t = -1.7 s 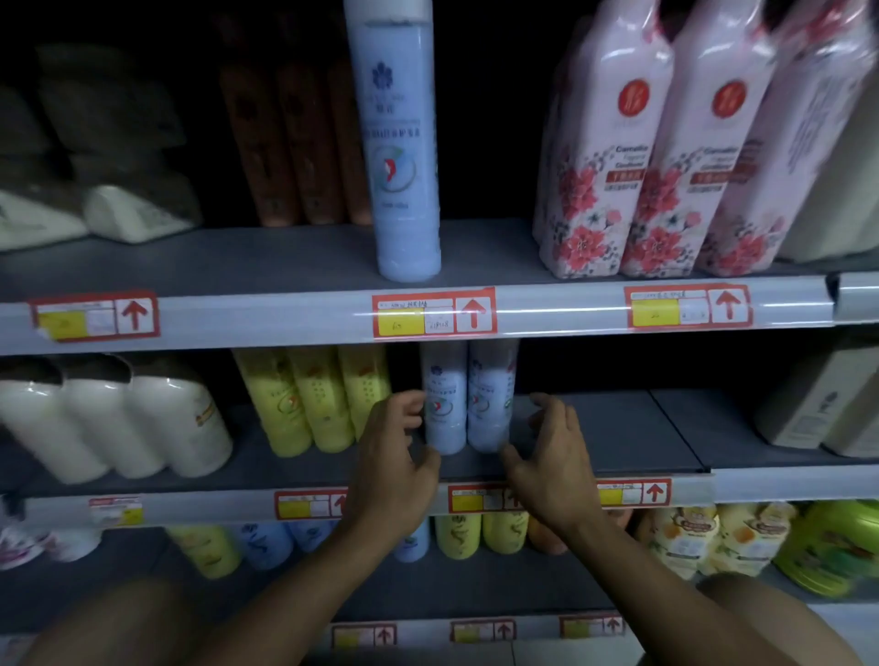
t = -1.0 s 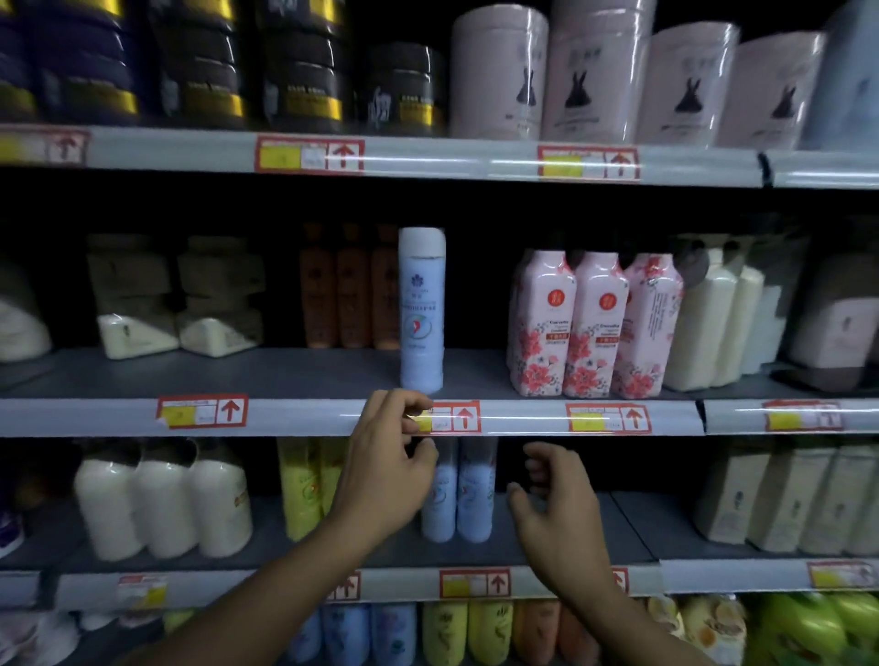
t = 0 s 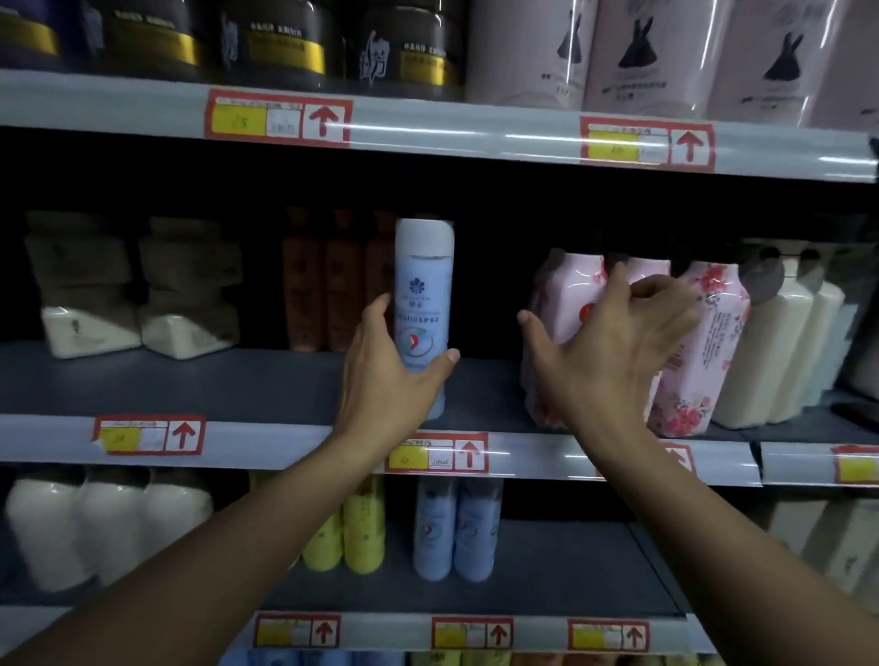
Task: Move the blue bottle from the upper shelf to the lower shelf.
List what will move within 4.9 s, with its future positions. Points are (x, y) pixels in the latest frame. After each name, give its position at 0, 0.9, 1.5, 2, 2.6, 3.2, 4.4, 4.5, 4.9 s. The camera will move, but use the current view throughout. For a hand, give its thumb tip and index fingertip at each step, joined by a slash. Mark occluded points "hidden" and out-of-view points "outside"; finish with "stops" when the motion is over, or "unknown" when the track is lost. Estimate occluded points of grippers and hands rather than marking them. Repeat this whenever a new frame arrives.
light blue bottle with white cap: (423, 316) (428, 365) (503, 549) (541, 644) (538, 544) (530, 522) (524, 504) stops
pink floral pump bottle: (564, 334) (615, 386) (697, 553) (696, 658) (661, 578) (655, 569) (586, 505) stops
left hand: (455, 352)/(397, 295) (446, 414)/(413, 341) (522, 634)/(496, 532) outside/(535, 607) (551, 583)/(527, 540) (548, 561)/(514, 525) (536, 548)/(523, 570) (536, 557)/(524, 581) (535, 559)/(522, 588)
right hand: (532, 309)/(622, 273) (553, 415)/(662, 367) (631, 619)/(764, 523) outside/(729, 606) (630, 597)/(684, 544) (626, 595)/(678, 537) (562, 507)/(602, 498) (559, 520)/(600, 514) (554, 544)/(596, 526)

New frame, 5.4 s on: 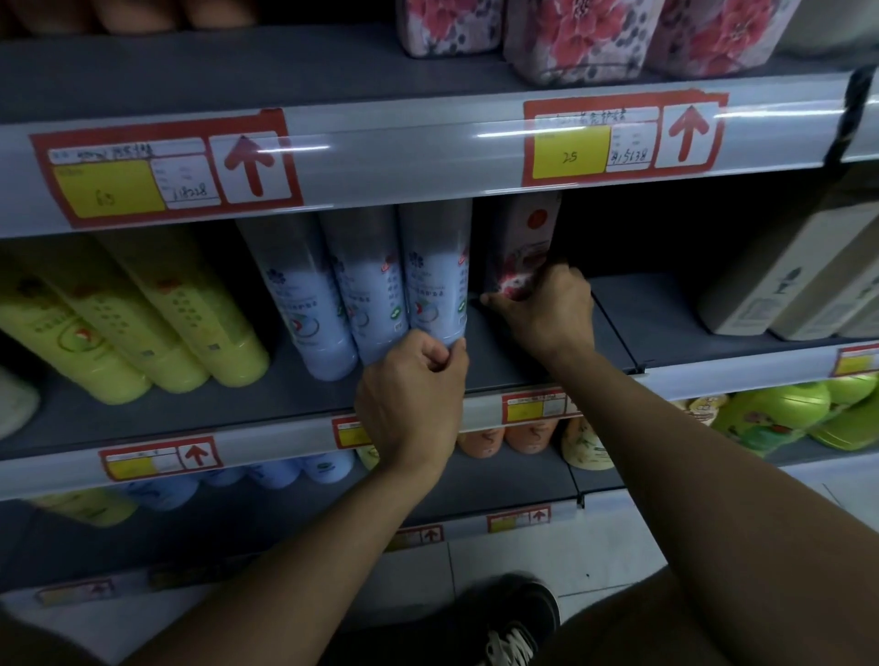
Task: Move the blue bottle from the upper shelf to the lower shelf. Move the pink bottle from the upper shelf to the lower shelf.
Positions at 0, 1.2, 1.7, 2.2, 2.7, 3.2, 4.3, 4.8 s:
light blue bottle with white cap: (437, 272) (435, 292) stops
pink floral pump bottle: (522, 247) (512, 264) stops
pink floral pump bottle: (449, 23) (449, 23) (449, 23) (449, 23) outside outside (537, 203) (525, 395)
pink floral pump bottle: (717, 34) (717, 34) (717, 34) (717, 34) outside outside (873, 271) (755, 407)
left hand: (458, 338)/(444, 369) (404, 342)/(344, 396) (303, 188)/(224, 207) outside outside outside unknown
right hand: (475, 294)/(532, 277) (538, 351)/(535, 355) (668, 220)/(679, 201) outside outside unknown

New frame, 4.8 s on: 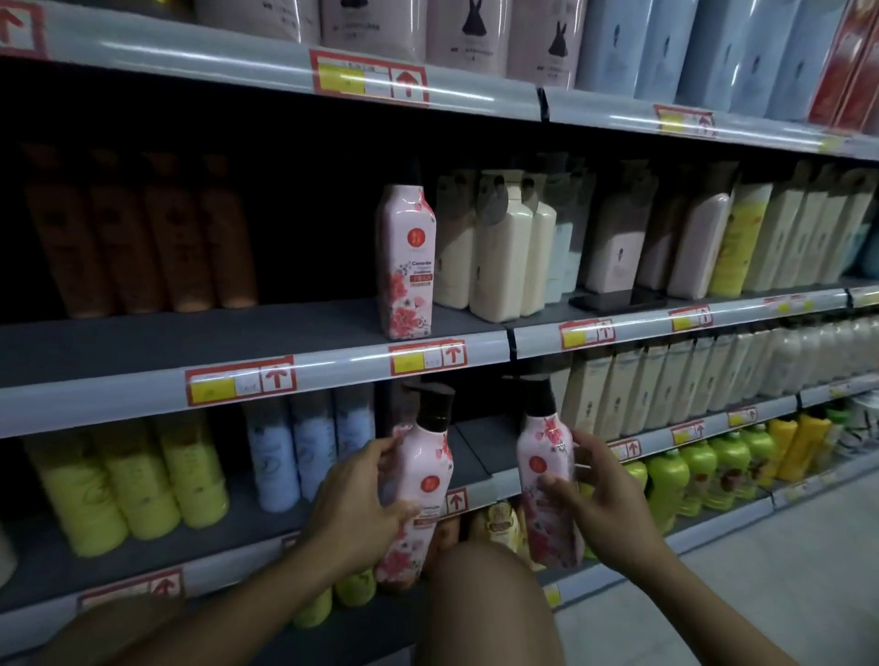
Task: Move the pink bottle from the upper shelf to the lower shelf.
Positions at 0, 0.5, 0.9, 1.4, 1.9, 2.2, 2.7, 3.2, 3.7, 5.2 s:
pink floral pump bottle: (416, 494) (422, 477) (426, 441) (420, 422) (415, 420) (417, 417) (416, 413) (413, 415) stops
pink floral pump bottle: (548, 483) (512, 474) (485, 430) (459, 414) (454, 412) (449, 404) (439, 395) (439, 397) (441, 402) (440, 406)
left hand: (424, 506)/(406, 437) (433, 482)/(415, 440) (429, 437)/(409, 409) (420, 435)/(402, 421) (424, 440)/(400, 416) (428, 439)/(395, 416) (427, 436)/(397, 415) (425, 433)/(407, 425) (420, 449)/(404, 427) (317, 354)/(328, 348)
right hand: (546, 479)/(558, 436) (509, 462)/(513, 433) (489, 416)/(487, 394) (463, 410)/(467, 397) (449, 432)/(458, 409) (444, 419)/(455, 409) (435, 414)/(438, 405) (436, 415)/(441, 407) (445, 420)/(452, 407) (389, 272)/(424, 249)

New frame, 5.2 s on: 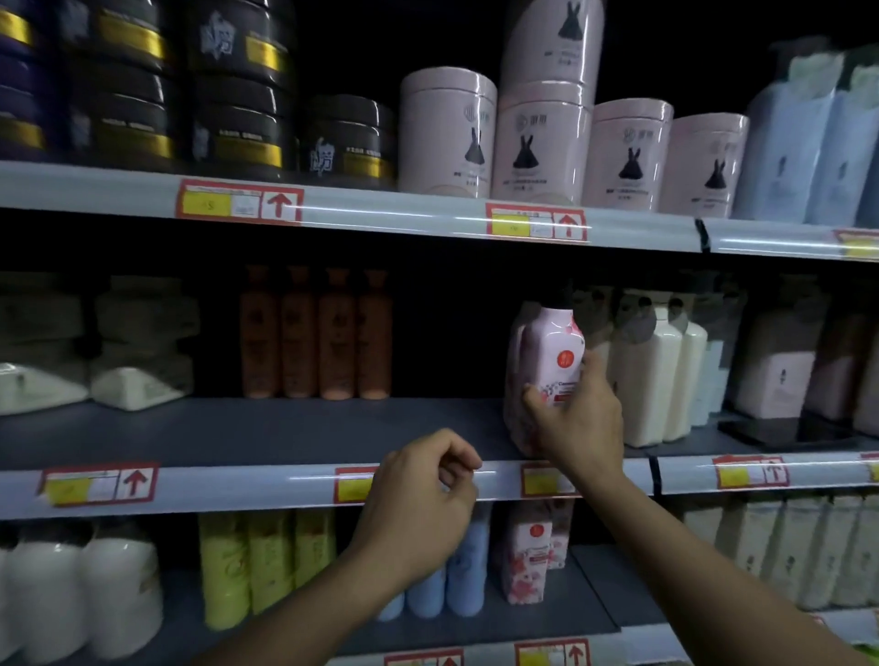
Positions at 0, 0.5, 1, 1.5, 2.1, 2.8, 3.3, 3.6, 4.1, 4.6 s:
pink floral pump bottle: (547, 378) (597, 378) (602, 377) (661, 364) (734, 525) (682, 658) (635, 567) (627, 558) (612, 544) (609, 550)
pink floral pump bottle: hidden (533, 365) (530, 363) (543, 362) (608, 511) (580, 629) (578, 557) (577, 550) (572, 549) (568, 549)
left hand: (462, 474)/(476, 472) (537, 389)/(502, 345) (556, 390)/(514, 363) (571, 414)/(523, 344) (655, 596)/(617, 508) outside/(579, 613) (620, 589)/(576, 554) (613, 583)/(565, 554) (608, 581)/(561, 557) (588, 588)/(559, 569)
right hand: (529, 388)/(565, 368) (578, 387)/(614, 361) (581, 388)/(624, 360) (632, 398)/(699, 365) (735, 579)/(795, 523) outside/(697, 627) (631, 578)/(653, 552) (623, 562)/(645, 540) (609, 558)/(637, 524) (599, 588)/(622, 546)

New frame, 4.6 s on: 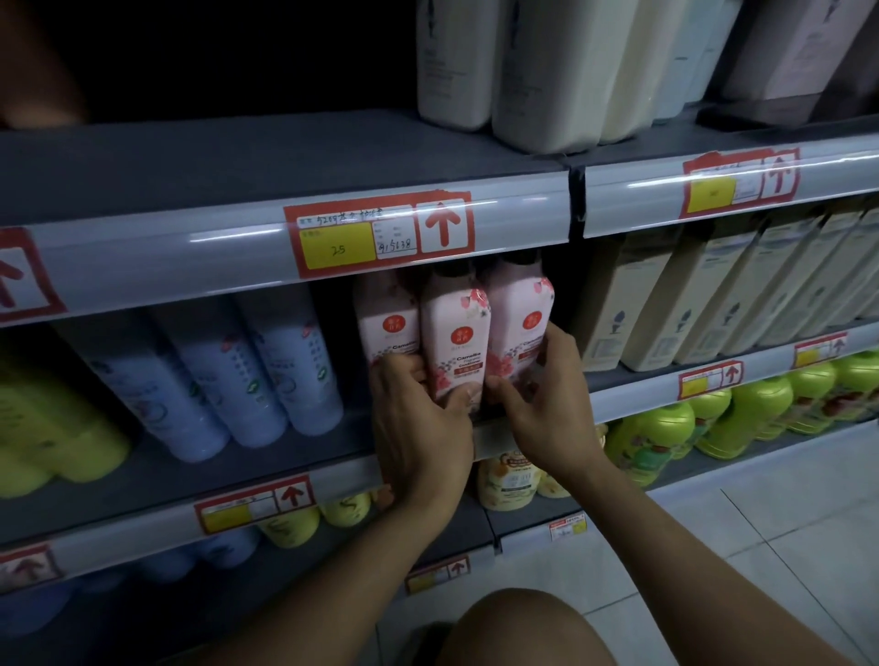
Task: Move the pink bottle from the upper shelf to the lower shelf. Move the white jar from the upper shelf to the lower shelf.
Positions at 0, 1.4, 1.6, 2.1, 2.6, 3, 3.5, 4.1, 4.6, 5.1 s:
left hand: (472, 384)/(429, 370) (398, 408)/(400, 402) (334, 429)/(333, 430) outside outside outside outside unknown
right hand: (489, 380)/(525, 325) (499, 377)/(544, 343) (432, 405)/(443, 423) outside outside outside outside unknown

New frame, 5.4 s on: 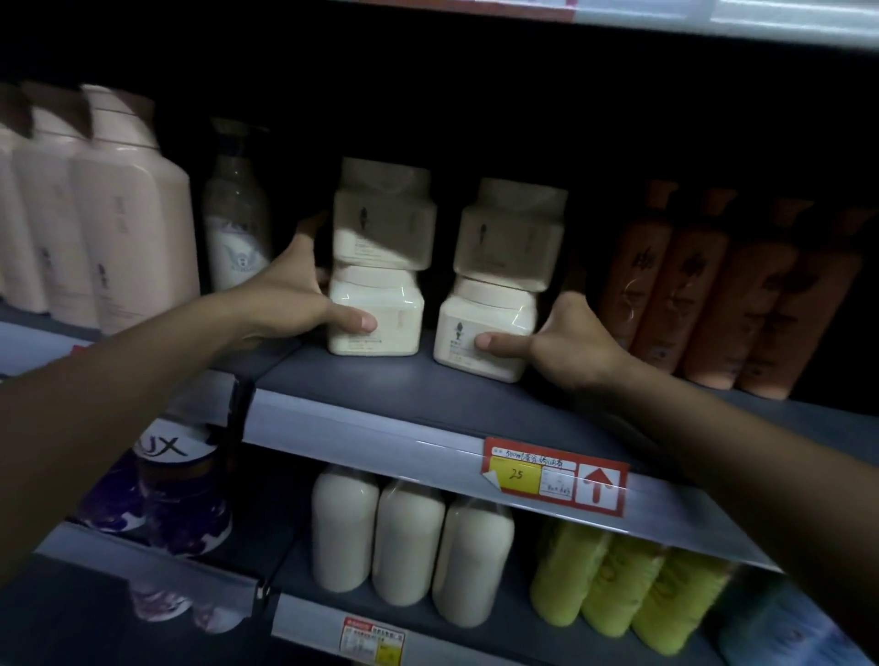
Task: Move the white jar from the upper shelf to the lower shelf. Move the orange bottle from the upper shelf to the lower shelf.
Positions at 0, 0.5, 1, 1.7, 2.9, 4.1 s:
stack of two white square jars: (380, 258) (364, 279) (360, 275) (359, 275) (356, 279) (380, 280)
stack of two white square jars: (500, 279) (481, 299) stops
left hand: (372, 332)/(340, 230) (343, 365)/(348, 249) (333, 362)/(348, 250) (332, 350)/(358, 256) (336, 337)/(324, 283) (672, 337)/(639, 320)
right hand: (473, 346)/(498, 335) (465, 384)/(510, 277) (454, 376)/(502, 276) (455, 373)/(499, 274) (457, 375)/(512, 295) (836, 387)/(859, 368)

